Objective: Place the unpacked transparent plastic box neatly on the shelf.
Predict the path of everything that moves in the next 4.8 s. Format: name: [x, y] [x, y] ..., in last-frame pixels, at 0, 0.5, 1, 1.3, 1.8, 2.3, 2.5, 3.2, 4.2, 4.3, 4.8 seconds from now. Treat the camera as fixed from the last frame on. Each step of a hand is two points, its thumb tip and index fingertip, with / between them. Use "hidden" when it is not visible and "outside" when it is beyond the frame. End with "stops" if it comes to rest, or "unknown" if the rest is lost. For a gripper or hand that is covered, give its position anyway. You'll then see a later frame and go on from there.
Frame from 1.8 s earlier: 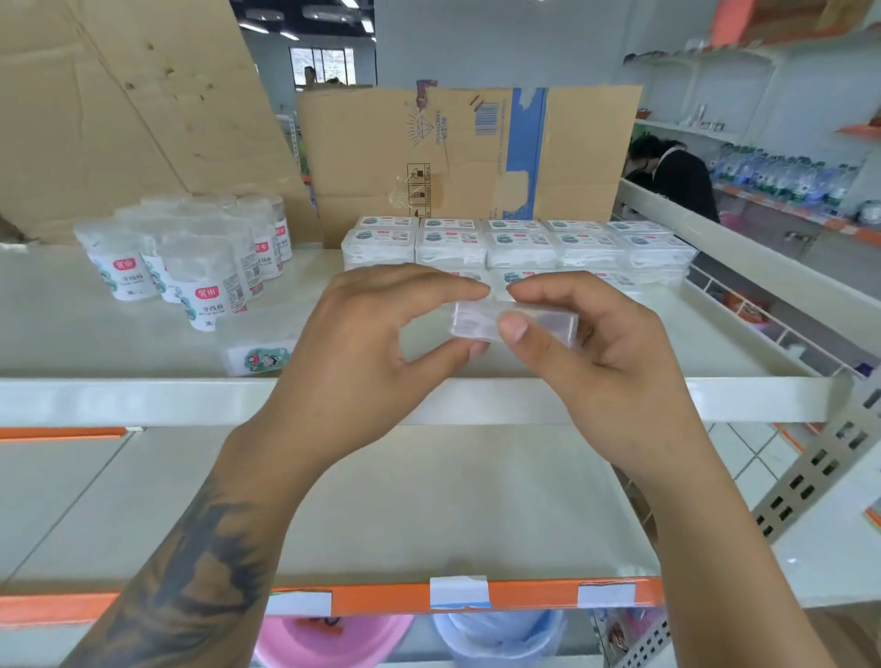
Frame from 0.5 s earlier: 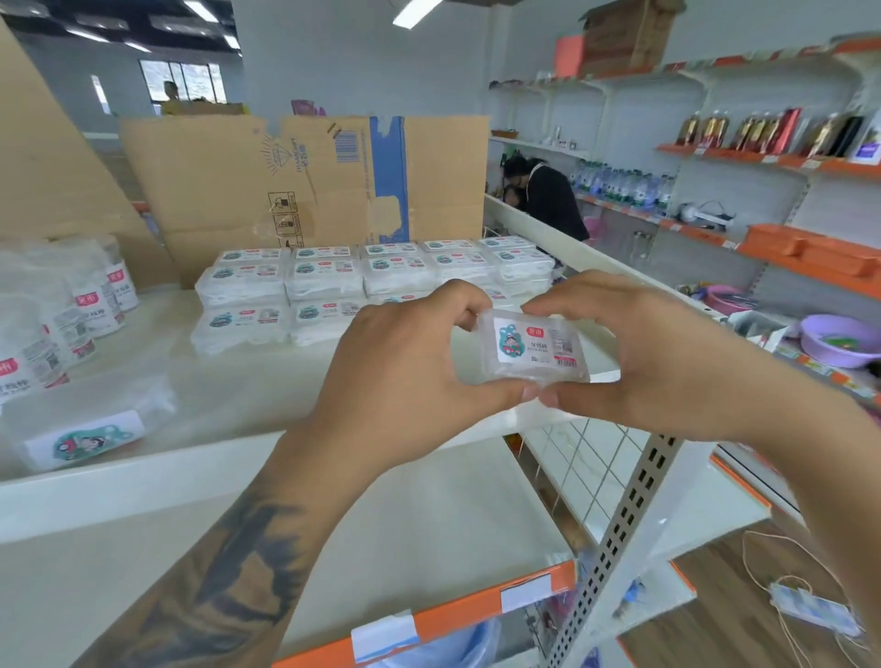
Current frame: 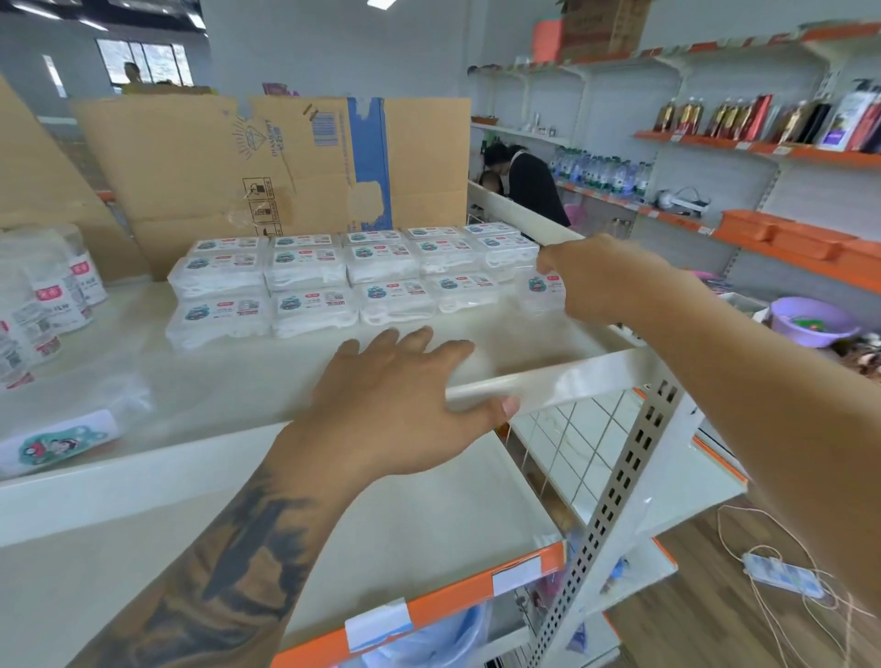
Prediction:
flat transparent plastic box with label: [542, 289] [521, 286] [524, 283] [524, 283] [524, 283] [524, 283] [524, 283] [524, 283] [524, 283] [524, 283] hidden
cylindrical clear plastic container with label: [66, 424] [66, 424] [66, 424] [66, 424] [66, 424] [53, 418] outside outside outside outside outside
left hand: [516, 395]/[474, 339] [507, 413]/[471, 340] [510, 398]/[466, 358] [487, 412]/[451, 381] [318, 501]/[281, 433] [17, 457]/[0, 385] outside outside outside outside outside
right hand: [582, 287]/[545, 274] [553, 290]/[510, 281] [519, 293]/[519, 261] [503, 371]/[507, 322] [397, 490]/[412, 408] [157, 502]/[196, 405] [49, 500]/[135, 384] outside outside outside outside

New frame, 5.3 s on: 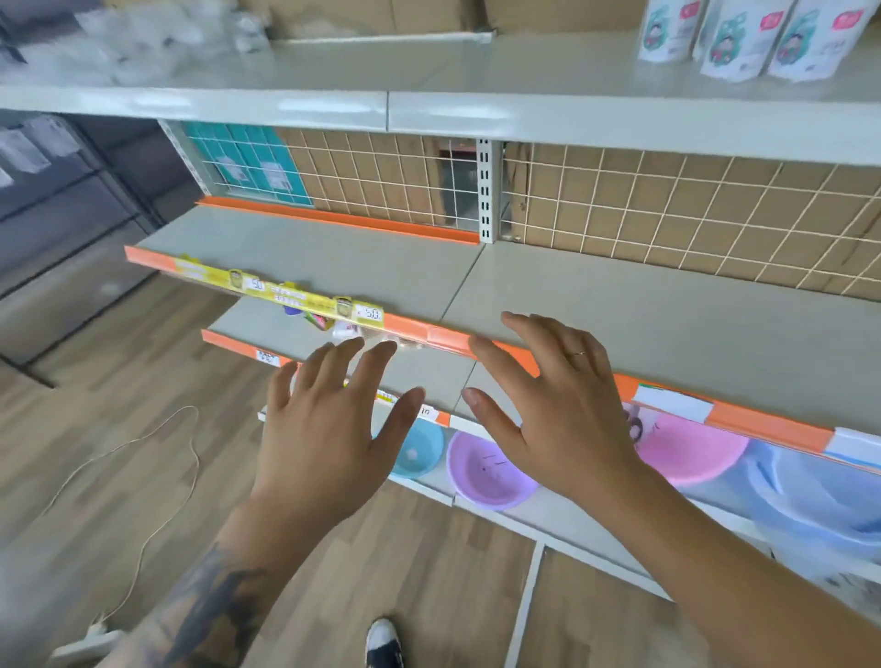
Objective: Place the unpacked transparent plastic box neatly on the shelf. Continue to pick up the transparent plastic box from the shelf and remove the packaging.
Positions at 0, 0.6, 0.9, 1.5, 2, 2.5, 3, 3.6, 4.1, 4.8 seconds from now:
flat transparent plastic box with label: hidden hidden hidden [155, 24] [155, 24] [175, 27] [167, 21] [144, 58] [198, 195] [363, 511]
flat transparent plastic box with label: hidden hidden hidden hidden hidden [78, 19] [61, 19] [65, 57] [116, 183] [257, 431]
left hand: [410, 391]/[386, 351] [128, 398]/[137, 367] [41, 361]/[60, 339] [45, 133]/[53, 117] [96, 39]/[87, 25] [104, 37]/[114, 36] [89, 28]/[87, 12] [99, 78]/[98, 49] [146, 217]/[150, 186] [260, 461]/[291, 429]
right hand: [480, 376]/[488, 337] [163, 374]/[184, 331] [78, 349]/[103, 313] [76, 121]/[97, 91] [139, 25]/outside [176, 37]/[192, 26] [156, 28]/[173, 8] [129, 69]/[147, 36] [179, 213]/[202, 178] [325, 517]/[364, 508]

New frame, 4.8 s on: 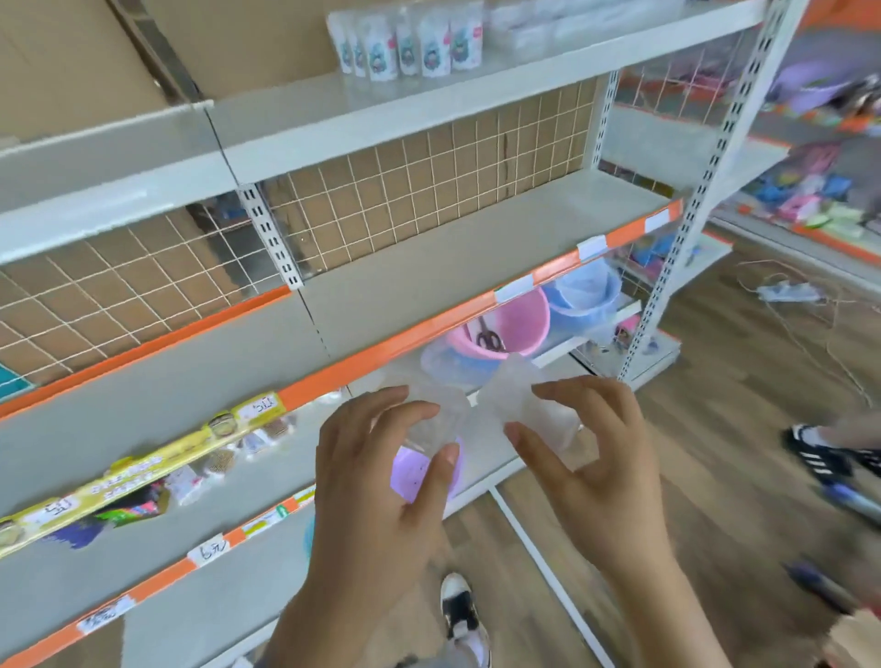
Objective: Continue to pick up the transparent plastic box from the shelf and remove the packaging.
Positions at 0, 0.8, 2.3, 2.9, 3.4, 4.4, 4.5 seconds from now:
flat transparent plastic box with label: [530, 404] [633, 135] outside outside outside [540, 1] [540, 1]
flat transparent plastic box with label: [432, 417] [543, 128] hidden [528, 74] stops
left hand: [444, 448]/[433, 414] [563, 124]/[550, 104] outside outside outside [594, 15]/[544, 21] [594, 17]/[546, 21]
right hand: [515, 434]/[534, 394] [617, 157]/[634, 130] outside outside outside [541, 15]/outside [542, 15]/outside

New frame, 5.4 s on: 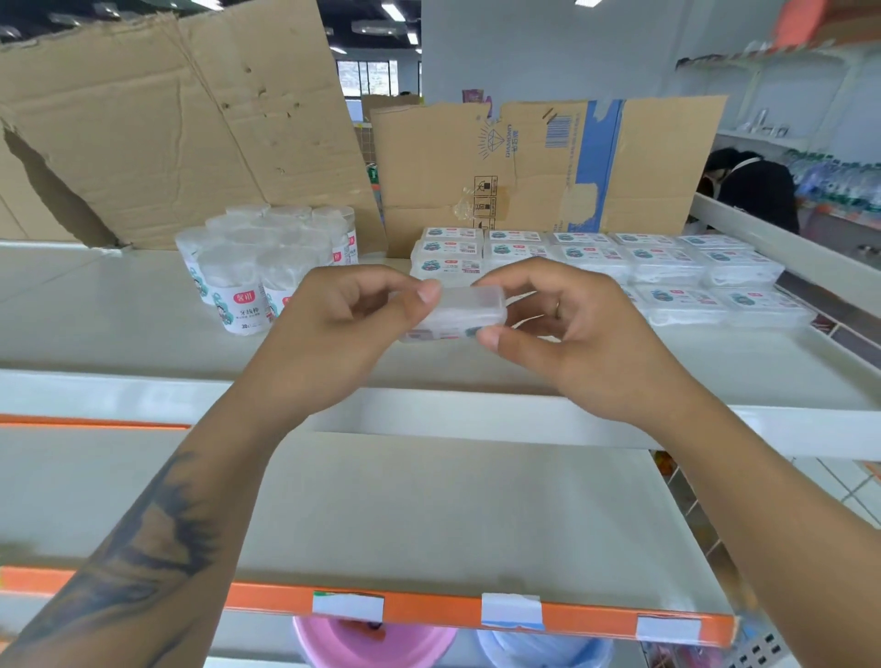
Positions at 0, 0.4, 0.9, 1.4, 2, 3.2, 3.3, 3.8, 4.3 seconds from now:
flat transparent plastic box with label: [456, 311] [489, 295] [554, 264] [527, 334] [530, 271] [509, 284] [509, 284] [509, 284] hidden
left hand: [436, 283]/[440, 309] [452, 282]/[460, 277] [527, 342]/[508, 301] [538, 380]/[502, 305] [481, 360]/[453, 361] [481, 368]/[450, 384] [449, 389]/[431, 386] outside outside
right hand: [485, 338]/[478, 298] [532, 315]/[541, 269] [591, 279]/[560, 261] [549, 386]/[534, 300] [541, 304]/[535, 253] [507, 309]/[511, 255] [464, 344]/[476, 286] outside/[5, 488] outside

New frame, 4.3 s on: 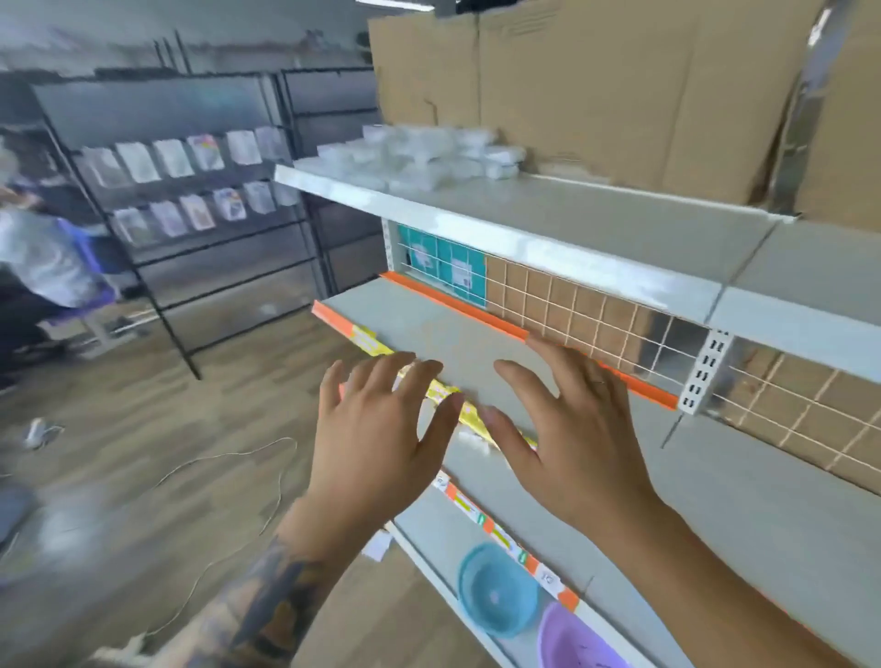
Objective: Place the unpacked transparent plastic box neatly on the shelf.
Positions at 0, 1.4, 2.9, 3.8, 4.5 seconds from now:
flat transparent plastic box with label: hidden [387, 167] [400, 260] outside hidden
flat transparent plastic box with label: hidden [356, 166] [366, 251] outside outside
left hand: [450, 395]/[434, 373] [352, 162]/[360, 152] [348, 257]/[372, 236] outside outside
right hand: [496, 404]/[506, 370] [374, 171]/[385, 149] [378, 272]/[407, 237] outside unknown

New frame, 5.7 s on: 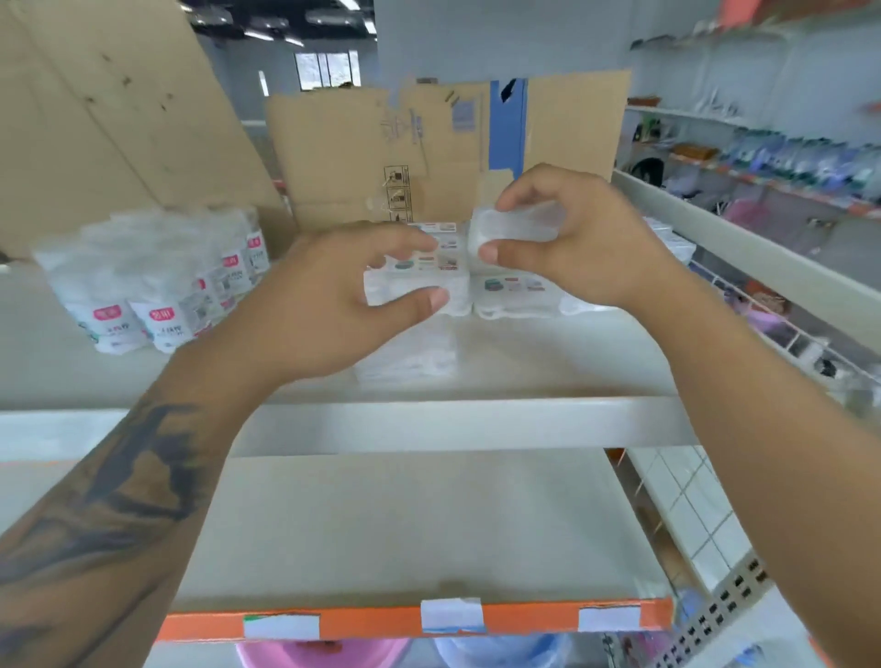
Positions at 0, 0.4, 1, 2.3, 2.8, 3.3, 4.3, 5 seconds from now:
flat transparent plastic box with label: [515, 234] [495, 171] [471, 159] [509, 262] [505, 264] [511, 272] stops
flat transparent plastic box with label: [407, 350] [407, 350] [407, 350] [407, 350] [407, 350] [429, 319] [474, 213] [502, 194]
left hand: [442, 293]/[440, 243] [466, 185]/[467, 174] [454, 187]/[436, 188] [465, 292]/[464, 240] [459, 300]/[428, 280] [429, 327]/[461, 287] [458, 211]/[453, 225] [510, 217]/[483, 198]
right hand: [484, 251]/[502, 218] [488, 111]/[493, 166] [505, 174]/[521, 150] [518, 289]/[508, 246] [511, 289]/[505, 259] [489, 260]/[489, 230] [494, 167]/[502, 144] [490, 241]/[495, 162]

